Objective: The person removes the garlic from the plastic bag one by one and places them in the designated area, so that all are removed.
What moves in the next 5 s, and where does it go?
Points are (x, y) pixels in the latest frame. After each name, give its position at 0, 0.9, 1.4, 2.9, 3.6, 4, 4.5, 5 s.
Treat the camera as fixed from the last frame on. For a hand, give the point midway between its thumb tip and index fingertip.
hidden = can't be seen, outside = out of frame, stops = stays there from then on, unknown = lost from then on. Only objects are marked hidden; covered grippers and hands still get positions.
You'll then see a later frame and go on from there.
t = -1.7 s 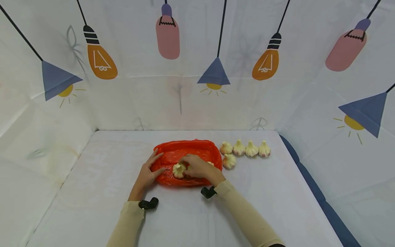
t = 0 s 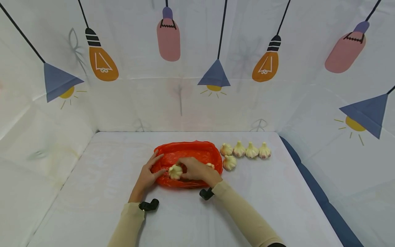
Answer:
white garlic bulb: (175, 172) (179, 167) (191, 162) (237, 156) (246, 162) stops
right hand: (178, 174) (183, 168) (195, 164) (243, 160) (251, 165) stops

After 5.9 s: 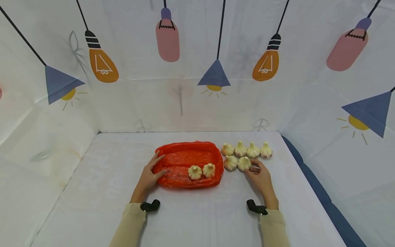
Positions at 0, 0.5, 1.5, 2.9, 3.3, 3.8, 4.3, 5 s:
right hand: (250, 167) (252, 165) (226, 153) (193, 166) (194, 170) (194, 173) (192, 174) (191, 171)

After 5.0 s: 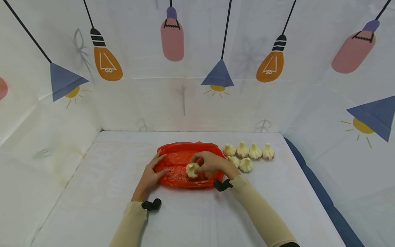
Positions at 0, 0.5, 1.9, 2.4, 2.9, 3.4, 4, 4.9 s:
white garlic bulb: (193, 170) (193, 165) (211, 162) (216, 161) (231, 157) (246, 157) (257, 158) (262, 163)
right hand: (193, 171) (193, 166) (214, 163) (219, 163) (235, 159) (252, 158) (263, 160) (268, 164)

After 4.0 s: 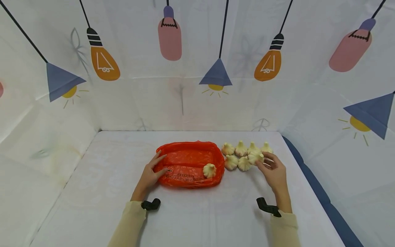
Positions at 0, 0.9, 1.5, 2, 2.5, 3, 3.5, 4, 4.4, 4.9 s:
white garlic bulb: (255, 157) (260, 162) stops
right hand: (261, 159) (266, 163) (266, 166) (266, 166) (266, 165) (265, 164) (264, 164) (264, 164) (265, 164) (269, 160)

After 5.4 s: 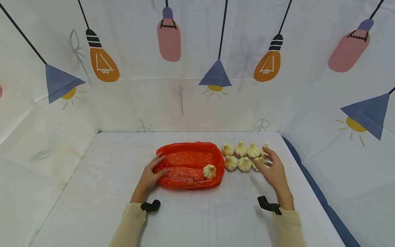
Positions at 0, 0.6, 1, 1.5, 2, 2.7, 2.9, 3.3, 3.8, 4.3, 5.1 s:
white garlic bulb: (209, 172) (209, 172) (209, 172) (209, 172) (209, 172) (201, 166) (197, 162) (191, 159) stops
right hand: (260, 155) (242, 147) (218, 148) (209, 159) (210, 165) (198, 157) (194, 153) (188, 150) (191, 156) (190, 161) (189, 161)

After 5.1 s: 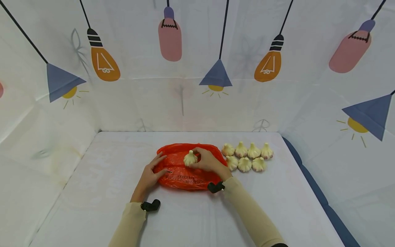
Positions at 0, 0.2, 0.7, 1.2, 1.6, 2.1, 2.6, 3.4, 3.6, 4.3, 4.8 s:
white garlic bulb: (191, 159) (191, 158) (194, 154) (204, 151) (211, 150) (222, 149) (239, 150) (261, 156) (266, 156) (274, 162) (275, 165)
right hand: (189, 161) (190, 160) (194, 155) (206, 152) (213, 151) (224, 150) (241, 151) (264, 157) (268, 158) (278, 163) (279, 167)

